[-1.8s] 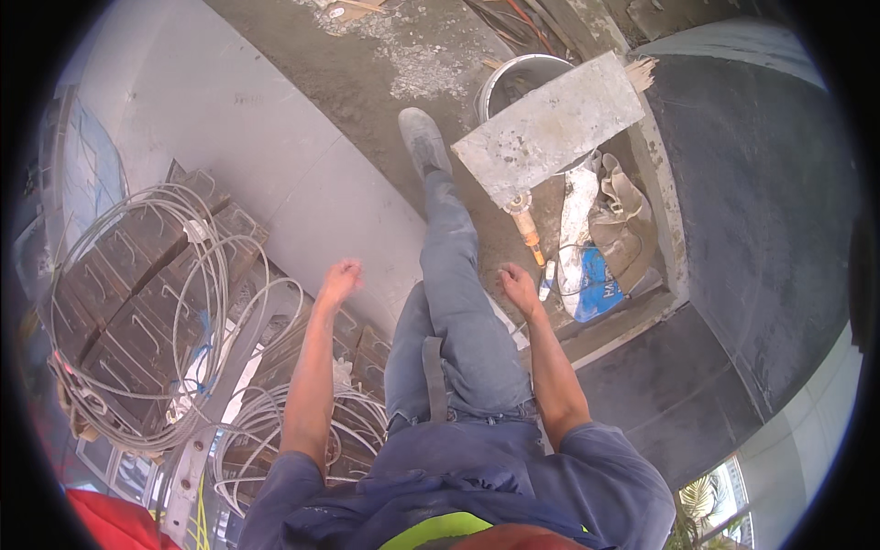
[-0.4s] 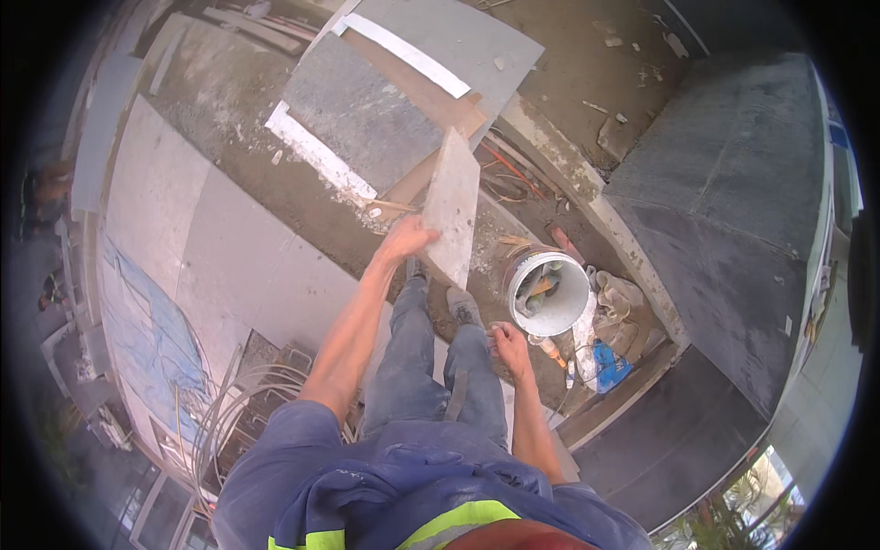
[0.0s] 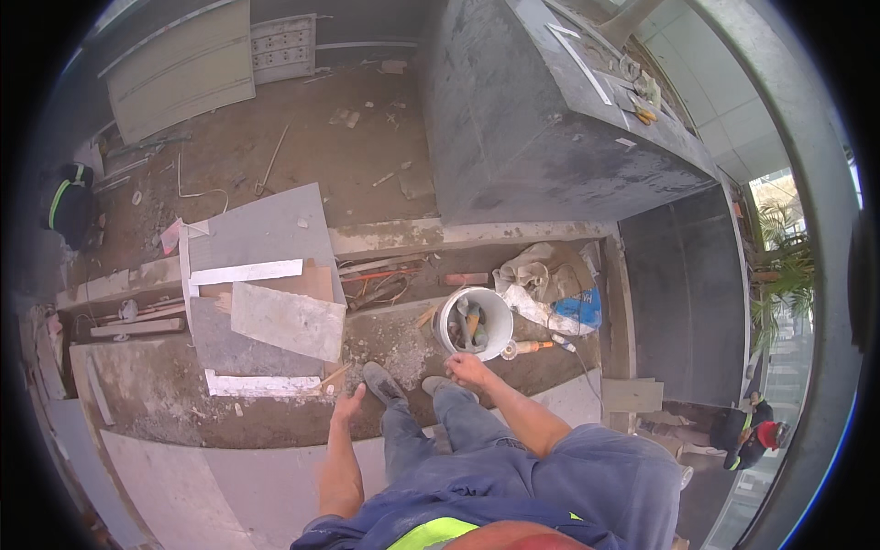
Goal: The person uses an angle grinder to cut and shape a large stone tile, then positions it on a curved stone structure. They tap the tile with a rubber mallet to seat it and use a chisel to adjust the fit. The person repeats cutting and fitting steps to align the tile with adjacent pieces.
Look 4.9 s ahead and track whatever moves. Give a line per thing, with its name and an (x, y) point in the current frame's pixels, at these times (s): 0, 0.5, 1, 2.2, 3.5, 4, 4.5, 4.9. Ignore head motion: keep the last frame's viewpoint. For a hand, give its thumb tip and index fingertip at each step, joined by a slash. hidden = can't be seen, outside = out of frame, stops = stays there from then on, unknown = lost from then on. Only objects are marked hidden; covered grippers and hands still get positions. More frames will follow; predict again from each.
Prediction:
left hand: (365, 385)/(350, 395) (352, 399)/(353, 405) (371, 421)/(378, 429) (373, 494)/(370, 486) (262, 514)/(263, 509) (291, 506)/(295, 500) (368, 442)/(365, 439) (450, 420)/(446, 417)
right hand: (448, 363)/(446, 367) (479, 376)/(477, 380) (499, 364)/(496, 367) (271, 401)/(277, 398) (178, 384)/(183, 385) (188, 430)/(192, 427) (251, 496)/(254, 493) (329, 507)/(328, 500)

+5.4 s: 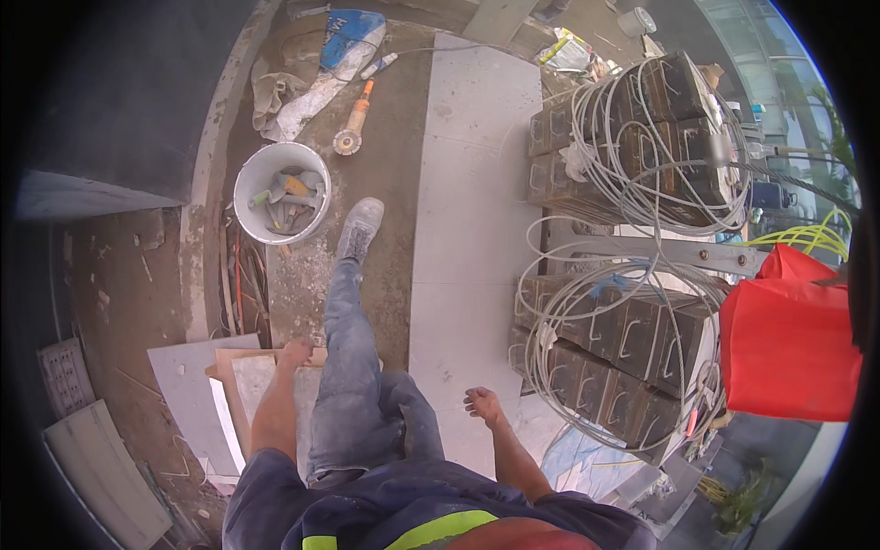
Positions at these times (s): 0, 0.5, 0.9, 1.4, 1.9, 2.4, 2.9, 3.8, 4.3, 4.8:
left hand: (311, 349)/(315, 354) (316, 309)/(319, 314) (283, 180)/(287, 191) (328, 37)/(335, 41) outside outside outside unknown
right hand: (467, 390)/(463, 392) (460, 202)/(454, 209) (469, 134)/(465, 139) (491, 6)/(486, 10) outside outside outside unknown

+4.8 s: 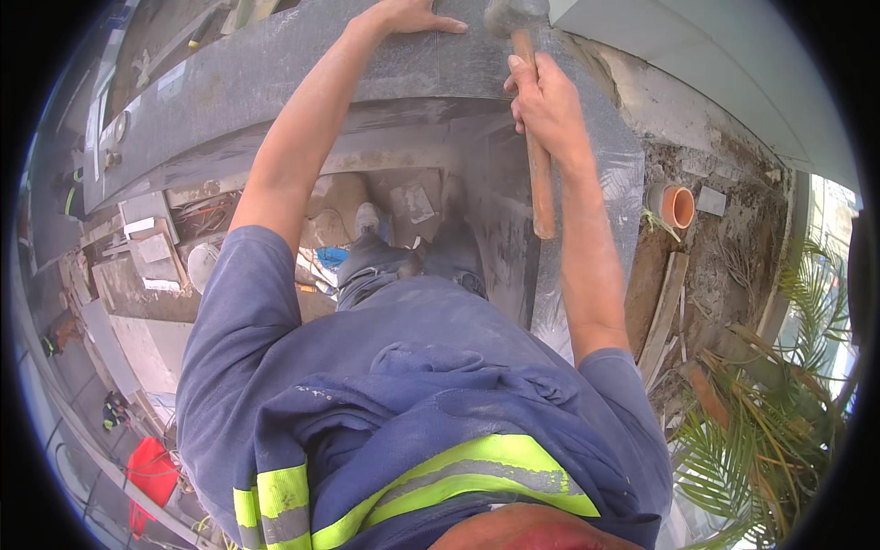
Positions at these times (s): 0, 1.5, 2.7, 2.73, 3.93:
rubber mallet with wooden handle: (525, 71) (508, 88) (536, 129) (534, 123) (528, 131)
left hand: (457, 28)/outside outside (488, 70)/(498, 38) (488, 70)/(496, 37) (431, 7)/outside
right hand: (513, 57)/(515, 82) (501, 67)/(493, 84) (545, 121)/(544, 130) (541, 118)/(540, 125) (522, 133)/(536, 108)

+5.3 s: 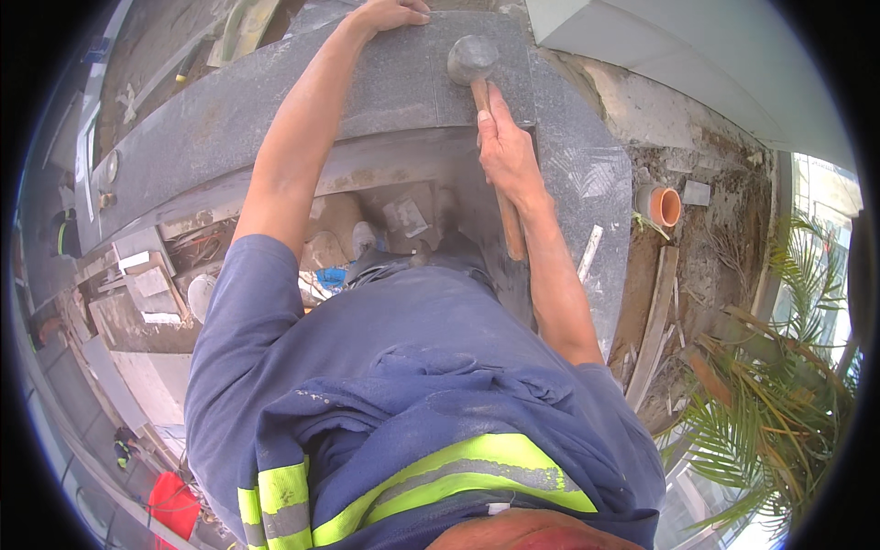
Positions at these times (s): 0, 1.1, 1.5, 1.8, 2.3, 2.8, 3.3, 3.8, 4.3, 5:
rubber mallet with wooden handle: (484, 107) (501, 129) (502, 128) (503, 120) (505, 133) (506, 125) (506, 131) (482, 134) (471, 138) (515, 154)
left hand: (418, 21)/(419, 15) (450, 66)/(465, 3) (450, 65)/(464, 3) (450, 62)/(462, 4) (458, 76)/(474, 4) (447, 82)/(486, 12) (444, 65)/(464, 3) (429, 54)/(434, 8) (430, 52)/(448, 4) (486, 71)/(476, 33)
right hand: (482, 112)/(491, 82) (500, 143)/(511, 116) (499, 144)/(513, 113) (499, 144)/(516, 104) (503, 151)/(512, 118) (504, 142)/(519, 108) (505, 148)/(517, 117) (482, 149)/(492, 115) (472, 157)/(478, 122) (508, 174)/(525, 142)

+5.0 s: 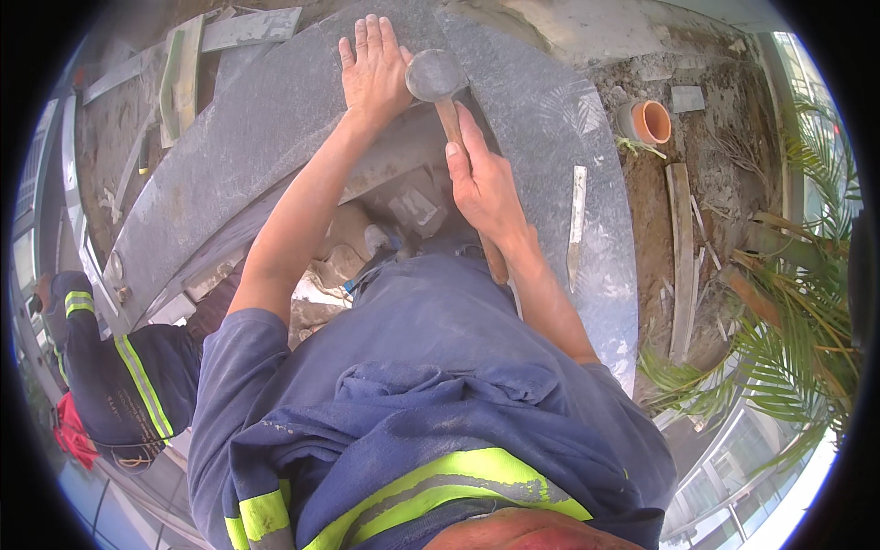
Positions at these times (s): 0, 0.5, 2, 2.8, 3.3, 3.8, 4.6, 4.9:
rubber mallet with wooden handle: (450, 124) (445, 100) (445, 135) (577, 134) stops
left hand: (405, 50)/(379, 18) (398, 112)/(364, 84) (390, 89)/(399, 54) (405, 97)/(409, 63) (408, 96)/(411, 61) (408, 96)/(413, 64) (393, 100)/(416, 46) (394, 107)/(399, 66)
right hand: (451, 148)/(460, 106) (448, 117)/(450, 88) (452, 154)/(456, 123) (569, 158)/(592, 136) (463, 108)/(463, 70) (442, 165)/(429, 139) (403, 157)/(400, 133) (419, 65)/(433, 32)

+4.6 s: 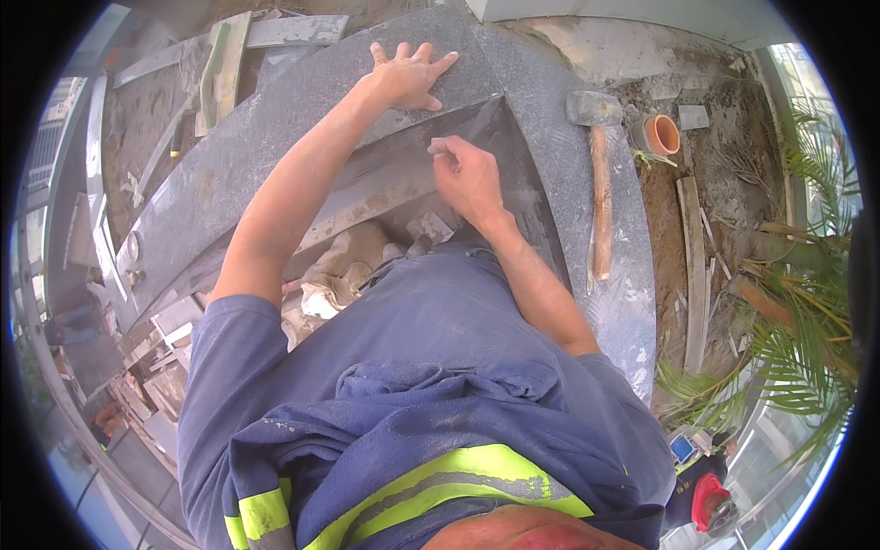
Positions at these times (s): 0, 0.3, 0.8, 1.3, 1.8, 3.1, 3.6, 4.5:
putty knife with yellowish handle: hidden hidden hidden hidden hidden (121, 274) (414, 175) (493, 131)
dark-bladed scraper with yellowish handle: hidden hidden (132, 275) (132, 275) (132, 275) (132, 275) (128, 258) (369, 14)
left hand: (432, 107)/(454, 59) (433, 113)/(440, 76) (433, 149)/(431, 111) (432, 150)/(421, 127) (434, 153)/(426, 125) (195, 319)/(196, 314) (133, 251)/(131, 271) (381, 18)/(367, 14)
right hand: (442, 156)/(440, 135) (459, 75)/(472, 47) (400, 53)/(390, 28) (435, 118)/(410, 106) (415, 61)/(399, 45) (136, 285)/(138, 272) (404, 207)/(411, 200) (487, 137)/(486, 139)

